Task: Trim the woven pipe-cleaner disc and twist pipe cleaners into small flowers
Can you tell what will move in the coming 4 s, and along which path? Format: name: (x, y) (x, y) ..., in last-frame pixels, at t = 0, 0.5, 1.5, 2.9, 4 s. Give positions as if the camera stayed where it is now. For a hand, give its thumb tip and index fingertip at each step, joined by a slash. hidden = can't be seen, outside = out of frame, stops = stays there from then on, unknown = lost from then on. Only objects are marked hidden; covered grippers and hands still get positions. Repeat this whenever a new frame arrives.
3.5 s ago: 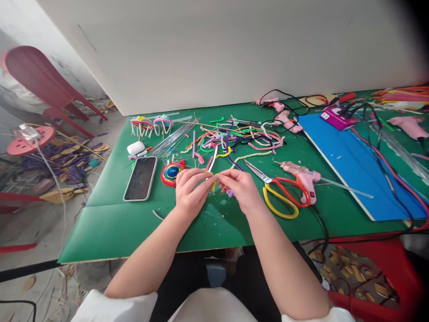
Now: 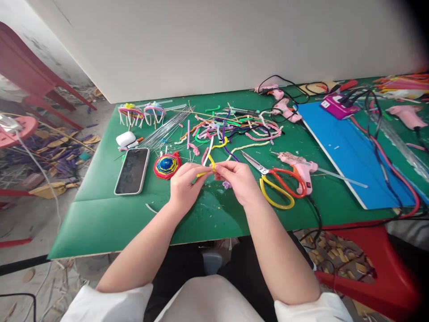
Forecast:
left hand: (209, 174)/(213, 170) (210, 171)/(209, 173) (209, 173)/(211, 168) (208, 170)/(207, 163) (209, 171)/(207, 167)

